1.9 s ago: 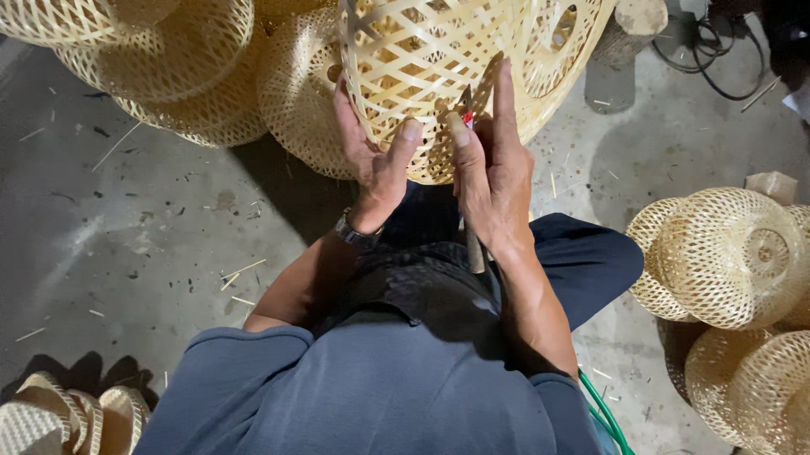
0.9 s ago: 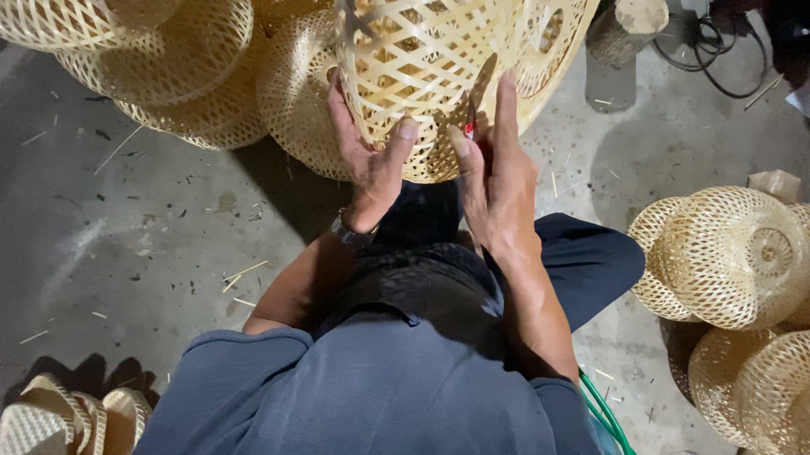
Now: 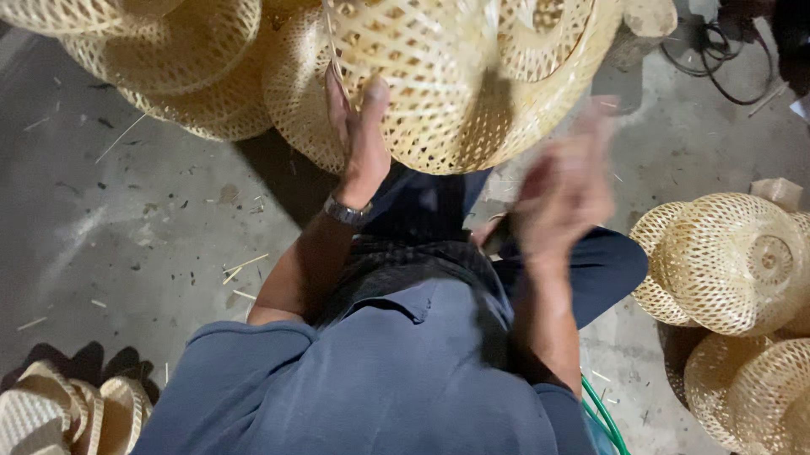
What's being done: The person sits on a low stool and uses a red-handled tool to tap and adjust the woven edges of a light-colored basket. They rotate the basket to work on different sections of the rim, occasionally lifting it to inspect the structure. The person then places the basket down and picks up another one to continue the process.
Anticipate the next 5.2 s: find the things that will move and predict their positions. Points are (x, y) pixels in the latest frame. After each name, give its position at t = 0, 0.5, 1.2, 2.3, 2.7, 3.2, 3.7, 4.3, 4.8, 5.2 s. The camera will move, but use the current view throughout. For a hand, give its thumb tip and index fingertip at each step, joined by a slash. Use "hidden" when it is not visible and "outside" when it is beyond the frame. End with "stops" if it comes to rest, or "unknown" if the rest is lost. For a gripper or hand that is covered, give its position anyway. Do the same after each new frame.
knife with red-wrapped handle: (532, 192) (538, 228) (511, 228) (508, 233) (505, 232) (503, 227) (586, 49) (717, 117) (708, 122) (700, 127)
round woven bamboo basket: (471, 44) (463, 35) (360, 41) (345, 76) (347, 46) (361, 48) (198, 109) (182, 96) outside outside
round woven bamboo basket: (738, 262) (738, 262) (738, 262) (738, 262) (738, 262) (738, 262) (738, 262) (746, 104) (760, 375) (704, 264)
left hand: (372, 86)/(327, 60) (327, 72)/(340, 45) (247, 97)/(263, 65) (286, 145)/(285, 138) (281, 102)/(290, 92) (297, 104)/(301, 105) (328, 178)/(266, 153) (262, 189)/(229, 188) (355, 125)/(337, 51) (350, 122)/(324, 45)
right hand: (562, 155)/(548, 143) (563, 196)/(550, 201) (521, 199)/(511, 199) (515, 200)/(508, 203) (512, 196)/(505, 200) (514, 199)/(503, 207) (580, 31)/(569, 35) (662, 77)/(676, 73) (747, 178)/(790, 168) unknown

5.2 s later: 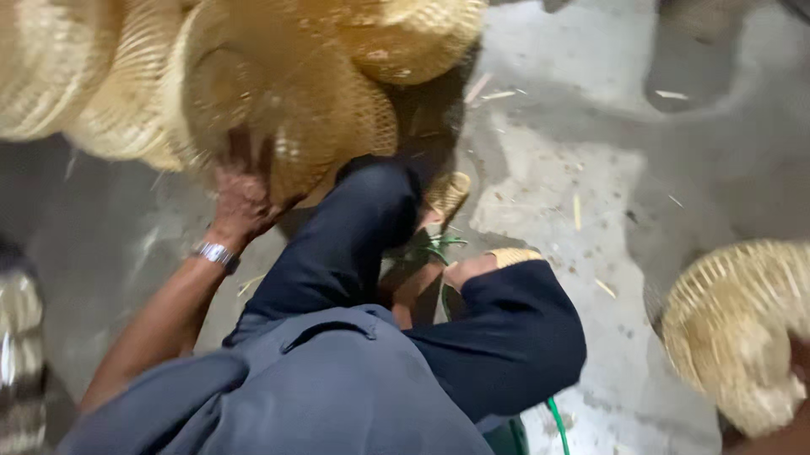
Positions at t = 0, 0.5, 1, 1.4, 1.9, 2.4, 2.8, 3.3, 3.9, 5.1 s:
knife with red-wrapped handle: (663, 172) (646, 195) (624, 260) (656, 275) (664, 288) (670, 290) (678, 300) (629, 285) (636, 298) (574, 267)
round woven bamboo basket: (259, 95) (423, 146) stops
round woven bamboo basket: (702, 289) (602, 142) (542, 159) (532, 165) (567, 167) (548, 166) (541, 165) (535, 131) (694, 179) hidden
left hand: (306, 201)/(266, 133) (442, 246)/(388, 155) (437, 194)/(420, 138) (428, 173)/(436, 135) (451, 159)/(467, 133) (432, 155)/(457, 131) (472, 164)/(458, 115) (584, 230)/(536, 176) (630, 177)/(630, 157) unknown

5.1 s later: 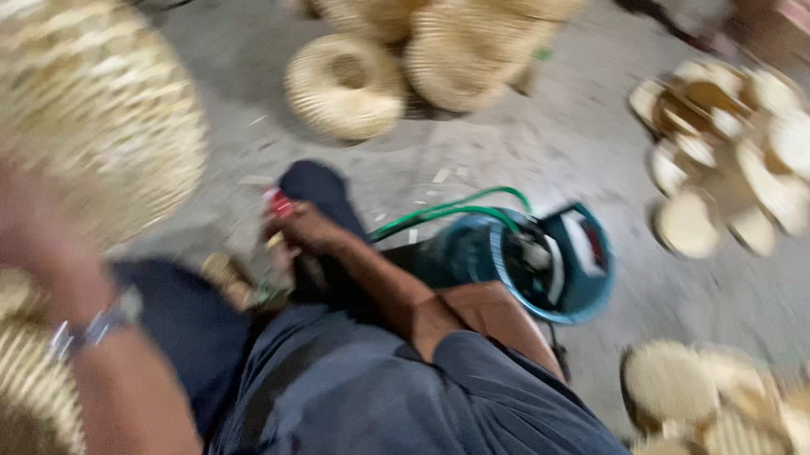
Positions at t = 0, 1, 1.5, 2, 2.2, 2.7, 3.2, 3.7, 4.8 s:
knife with red-wrapped handle: (281, 215) (285, 140) (247, 150) (226, 168) (226, 169) (278, 164) (256, 186) (270, 173) (288, 127)
round woven bamboo basket: hidden (26, 159) (27, 180) (22, 191) (21, 192) (67, 176) (70, 159) (82, 137) (82, 162)
right hand: (268, 224)/(266, 227) (244, 141)/(243, 121) (208, 142)/(192, 126) (194, 159)/(180, 131) (207, 162)/(179, 134) (237, 158)/(243, 163) (225, 180)/(235, 195) (246, 162)/(242, 181) (273, 122)/(267, 122)

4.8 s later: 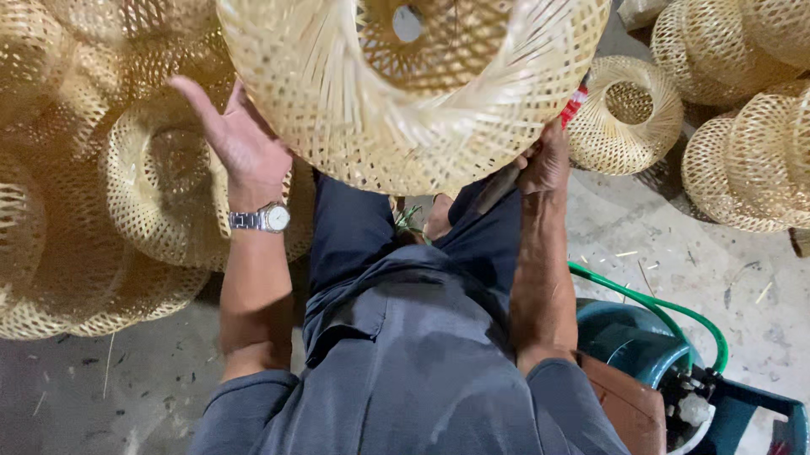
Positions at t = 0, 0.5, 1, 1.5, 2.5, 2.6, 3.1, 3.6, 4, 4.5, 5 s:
knife with red-wrapped handle: (559, 121) (511, 142) (493, 161) (488, 178) (526, 178) (522, 181) (514, 188) (503, 184) (494, 188) (487, 178) (503, 181)
round woven bamboo basket: (411, 51) (374, 73) (355, 98) (343, 108) (342, 120) (344, 118) (347, 127) (346, 129) (350, 131) (344, 134) (339, 136)
left hand: (193, 103)/(259, 73) (242, 132)/(247, 89) (245, 160)/(205, 137) (337, 103)/(335, 102) (345, 130)/(347, 101) (346, 132)/(348, 103) (354, 143)/(354, 126) (360, 141)/(357, 141) (377, 143)/(376, 146) (385, 148)/(391, 140) (378, 145)/(381, 143)
right hand: (555, 109)/(543, 105) (491, 139)/(496, 135) (465, 168)/(470, 140) (455, 186)/(475, 136) (460, 171)/(480, 147) (459, 171)/(481, 146) (453, 172)/(472, 146) (450, 165)/(465, 146) (445, 166)/(457, 148) (442, 162)/(453, 145) (462, 153)/(474, 136)

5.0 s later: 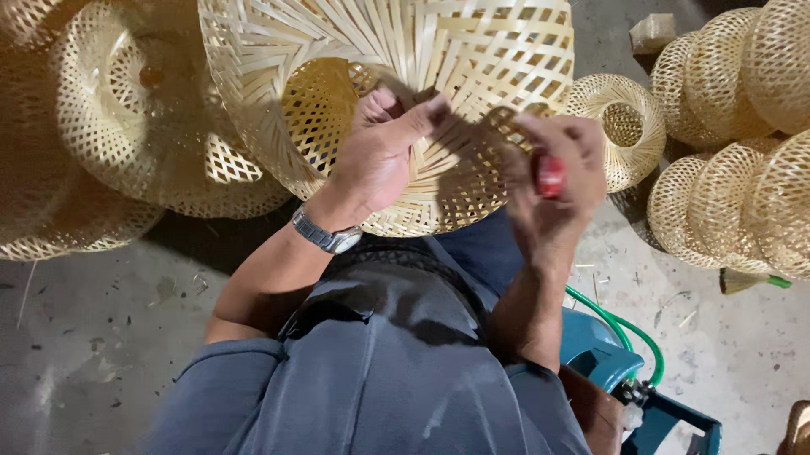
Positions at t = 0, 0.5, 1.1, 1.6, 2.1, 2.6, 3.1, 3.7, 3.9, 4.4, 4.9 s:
knife with red-wrapped handle: (549, 178) (604, 176) (524, 187) (513, 189) (483, 171) (543, 155) (545, 171) (466, 148) (456, 139) (465, 164) (454, 175)
round woven bamboo basket: (387, 91) (384, 84) (396, 79) (393, 70) (368, 64) (421, 44) (414, 54) (437, 43) (431, 72) (416, 88) (409, 52)
left hand: (427, 112)/(431, 110) (412, 87)/(405, 92) (429, 88)/(416, 107) (445, 106)/(406, 137) (454, 114)/(433, 131) (436, 85)/(418, 83) outside/(413, 11) (450, 7)/(424, 15) (476, 15)/(451, 20) (470, 12)/(449, 18) outside/(457, 0)
right hand: (512, 140)/(532, 125) (562, 139)/(570, 132) (508, 154)/(533, 135) (493, 157)/(520, 132) (475, 151)/(498, 125) (521, 141)/(533, 106) (510, 137)/(537, 114) (476, 152)/(491, 111) (464, 143)/(484, 102) (452, 155)/(484, 122) (470, 140)/(438, 142)

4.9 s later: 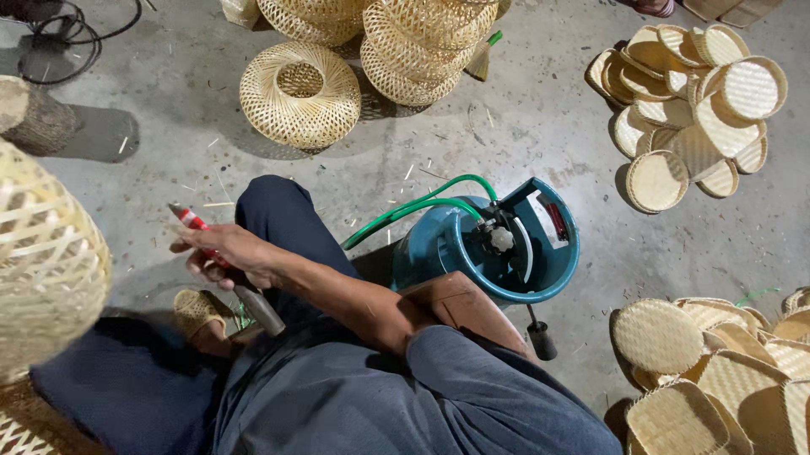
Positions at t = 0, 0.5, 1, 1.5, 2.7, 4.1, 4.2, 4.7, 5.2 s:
knife with red-wrapped handle: (218, 257) (263, 254) (224, 214) (173, 217) (178, 214) (190, 205) (195, 212) (184, 199) (167, 220)
round woven bamboo basket: (19, 259) outside outside hidden outside outside outside outside outside
right hand: (182, 231)/(176, 254) (242, 219)/(235, 241) (202, 209)/(192, 215) (126, 236)/(103, 203) (113, 216)/(99, 193) (153, 212)/(144, 204) (153, 211)/(161, 216) (126, 212)/(104, 179) (112, 239)/(86, 215)

